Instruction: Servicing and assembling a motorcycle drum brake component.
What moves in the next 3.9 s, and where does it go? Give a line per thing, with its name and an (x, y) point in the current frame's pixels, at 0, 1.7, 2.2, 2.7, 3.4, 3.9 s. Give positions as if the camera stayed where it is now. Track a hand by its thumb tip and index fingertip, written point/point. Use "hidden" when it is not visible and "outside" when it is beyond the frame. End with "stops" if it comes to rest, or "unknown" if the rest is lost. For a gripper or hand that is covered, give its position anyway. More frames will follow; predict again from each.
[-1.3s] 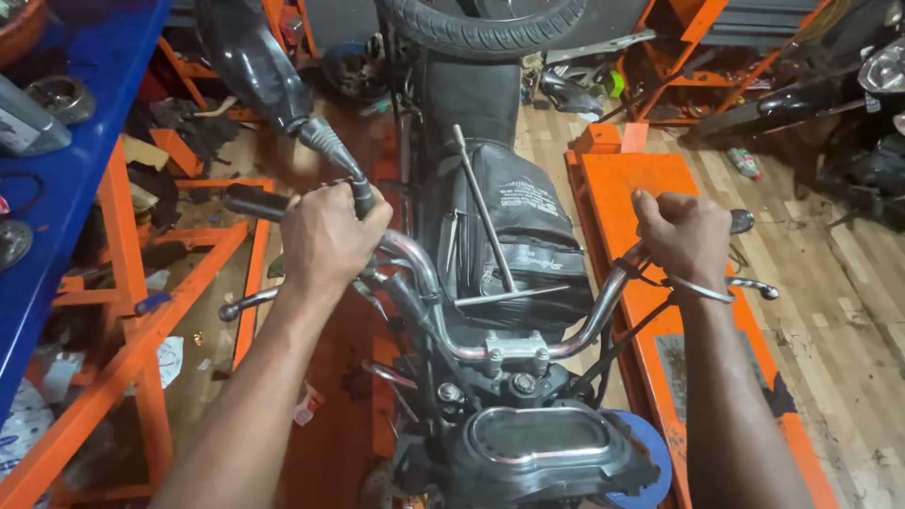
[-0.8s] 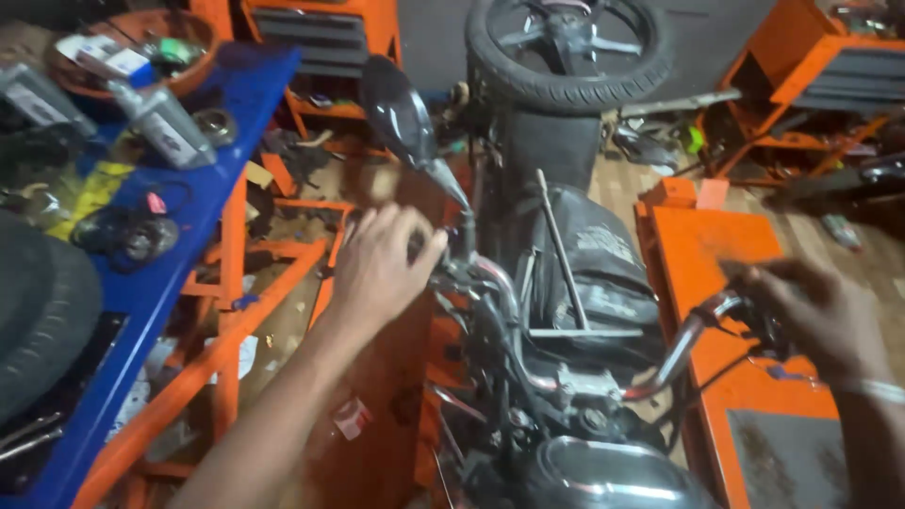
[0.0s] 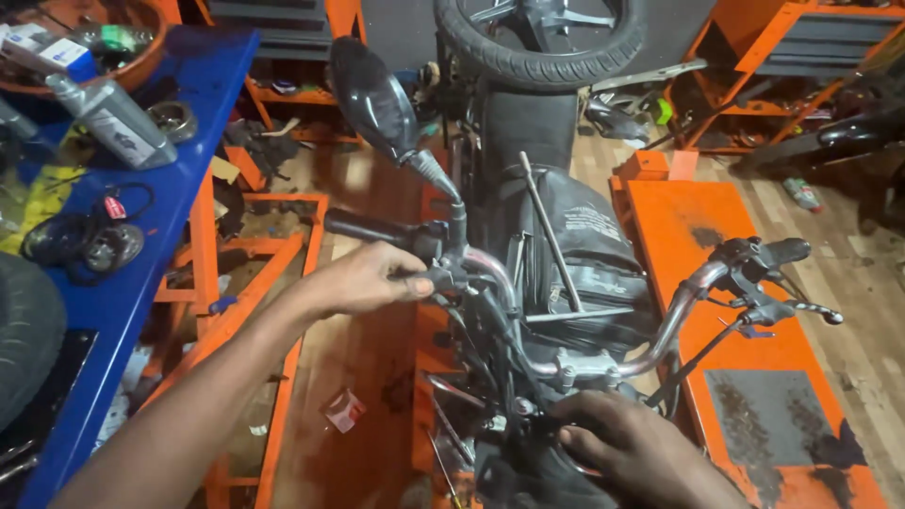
motorcycle handlebar and front fork assembly: (585, 368) (524, 390) (533, 422) (533, 508) outside outside
left hand: (429, 291)/(424, 292) outside outside unknown

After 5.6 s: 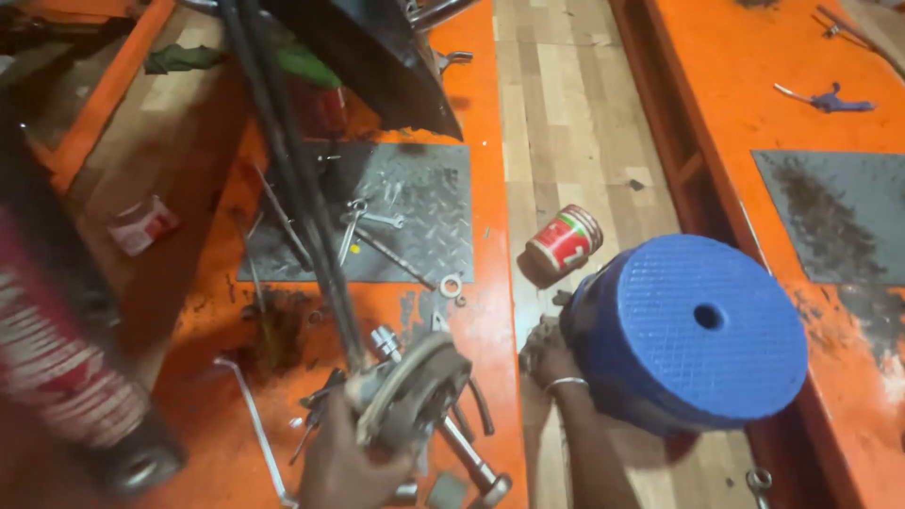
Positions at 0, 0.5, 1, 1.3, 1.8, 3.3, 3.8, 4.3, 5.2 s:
drum brake plate with shoes: (413, 392) (394, 370) (380, 454) (380, 463) (401, 473) hidden hidden hidden outside
dirty cleaning rag: (539, 344) (511, 363) (457, 366) (545, 394) (516, 454) stops
small gray sandpaper piece: (448, 492) (448, 492) (448, 492) (448, 492) hidden hidden hidden hidden outside
left hand: (413, 437)/(362, 375) (414, 416)/(360, 368) (413, 460)/(360, 388) (403, 481)/(374, 438) outside/(416, 456) unknown
right hand: (530, 361)/(528, 356) (505, 373)/(509, 351) (474, 390)/(464, 364) (527, 398)/(544, 356) (472, 487)/(480, 474) (563, 331)/(550, 309) unknown

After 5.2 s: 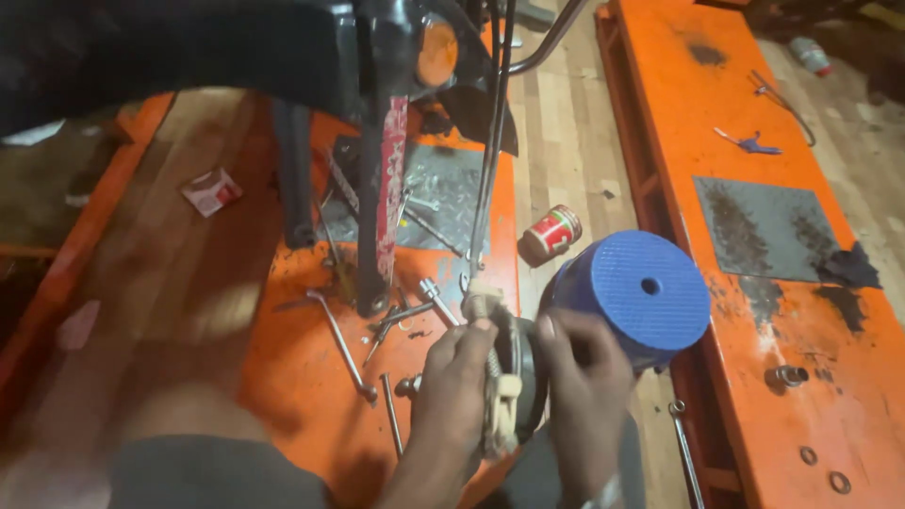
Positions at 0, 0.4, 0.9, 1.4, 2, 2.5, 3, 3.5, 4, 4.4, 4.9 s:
drum brake plate with shoes: (506, 379) (505, 369) (479, 375) (464, 361) (466, 373) (469, 368) (469, 364) (466, 377) (461, 375) (457, 374) (450, 357)
small gray sandpaper piece: (532, 336) (544, 346) (495, 334) (471, 330) (480, 336) (484, 314) (487, 324) (478, 342) (479, 318) (472, 338) (458, 362)
left hand: (478, 319)/(496, 336) (476, 325)/(498, 338) (458, 341)/(476, 353) (443, 333)/(464, 346) (447, 340)/(464, 342) (446, 346)/(461, 345) (450, 354)/(464, 342) (450, 384)/(461, 368) (452, 385)/(455, 362) (457, 369)/(452, 361) (447, 354)/(443, 342)
right hand: (546, 343)/(545, 343) (540, 354)/(543, 347) (514, 346)/(521, 341) (498, 355)/(503, 359) (492, 344)/(497, 344) (489, 337)/(492, 347) (490, 353)/(494, 360) (487, 369)/(492, 369) (486, 343)/(486, 344) (478, 365)/(483, 370) (475, 373)/(482, 376)

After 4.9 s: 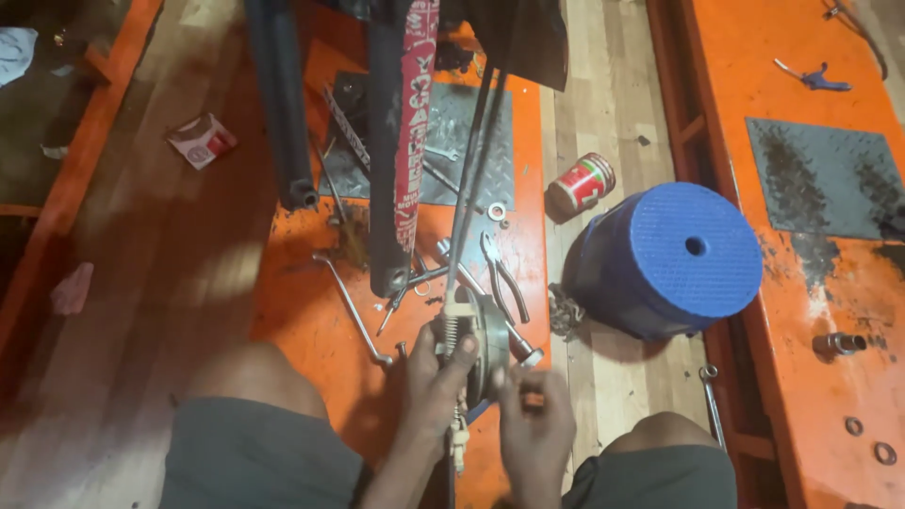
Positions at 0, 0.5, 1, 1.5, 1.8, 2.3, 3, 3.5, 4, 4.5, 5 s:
drum brake plate with shoes: (477, 346) (477, 327) (515, 286) (506, 297) (512, 296) (508, 295) (527, 314) (541, 315) (532, 313) (534, 312) (541, 314)
small gray sandpaper piece: (501, 376) (528, 342) (551, 314) (535, 316) (538, 311) (530, 288) (552, 296) (565, 312) (555, 307) (548, 281) (565, 296)
left hand: (475, 344)/(467, 327) (480, 331)/(472, 316) (513, 280)/(513, 277) (505, 288)/(503, 279) (509, 295)/(503, 287) (510, 292)/(508, 286) (527, 319)/(517, 299) (549, 323)/(531, 292) (540, 320)/(527, 299) (542, 318)/(529, 295) (546, 318)/(536, 306)
right hand: (506, 363)/(514, 367) (579, 310)/(584, 303) (552, 320)/(547, 318) (539, 305)/(539, 307) (538, 298)/(539, 302) (539, 292)/(538, 298) (552, 290)/(553, 298) (570, 301)/(571, 306) (562, 305)/(565, 309) (554, 291)/(555, 296) (566, 297)/(569, 302)

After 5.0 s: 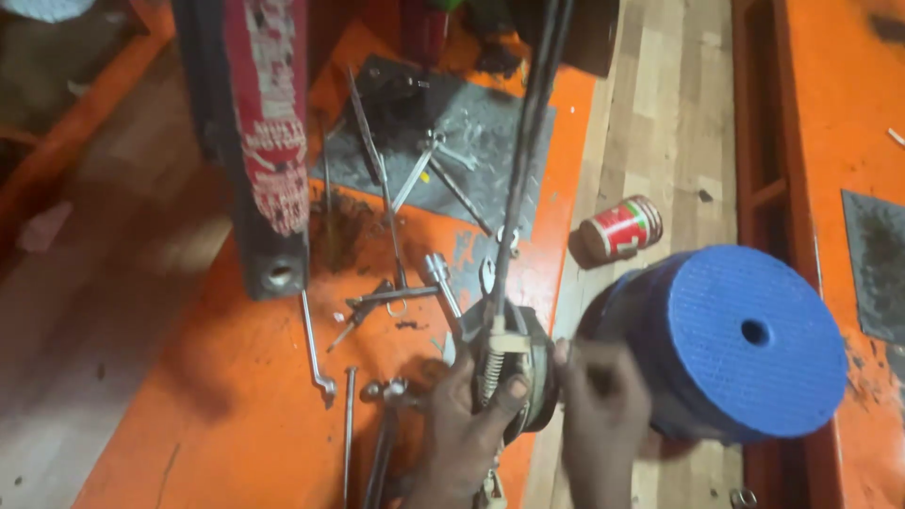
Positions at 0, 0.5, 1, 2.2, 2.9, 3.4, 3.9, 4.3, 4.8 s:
drum brake plate with shoes: (516, 370) (517, 382) (504, 370) (498, 376) (487, 365) (490, 330) (554, 372) (572, 375) (584, 336)
small gray sandpaper piece: (556, 352) (552, 375) (539, 392) (539, 387) (521, 321) (544, 335) (575, 353) (607, 371) (603, 396)
left hand: (520, 378)/(513, 357) (527, 397)/(512, 342) (505, 374)/(505, 349) (495, 370)/(504, 352) (487, 370)/(487, 351) (500, 330)/(484, 310) (498, 365)/(517, 380) (585, 389)/(571, 311) (603, 366)/(596, 300)
right hand: (557, 354)/(560, 362) (561, 359)/(565, 367) (549, 384)/(554, 389) (544, 371)/(545, 376) (531, 342)/(533, 350) unknown

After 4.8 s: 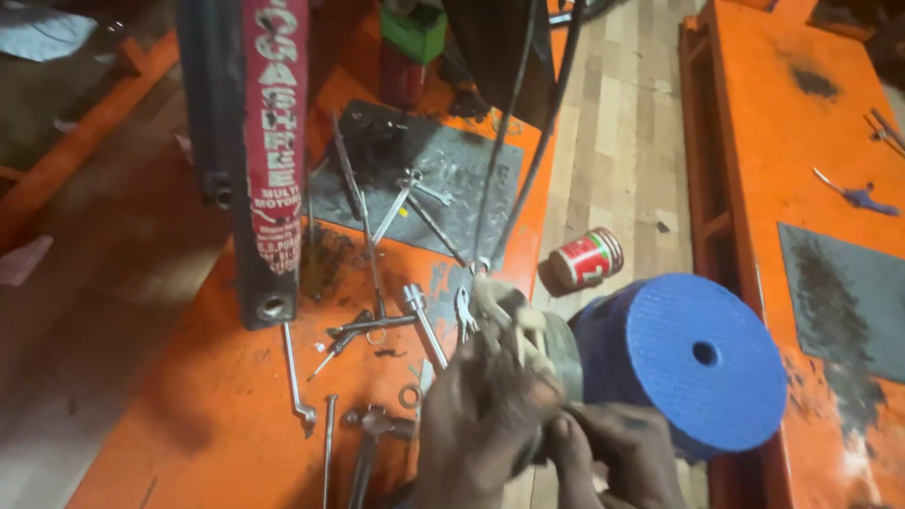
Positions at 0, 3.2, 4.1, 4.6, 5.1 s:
drum brake plate with shoes: (534, 368) hidden (499, 387) stops
small gray sandpaper piece: (560, 421) hidden (540, 344) (541, 353) (551, 388)
right hand: (570, 392)/(581, 385) (564, 385)/(570, 395) (550, 365)/(553, 373) (543, 358)/(548, 366) (555, 366)/(558, 378)

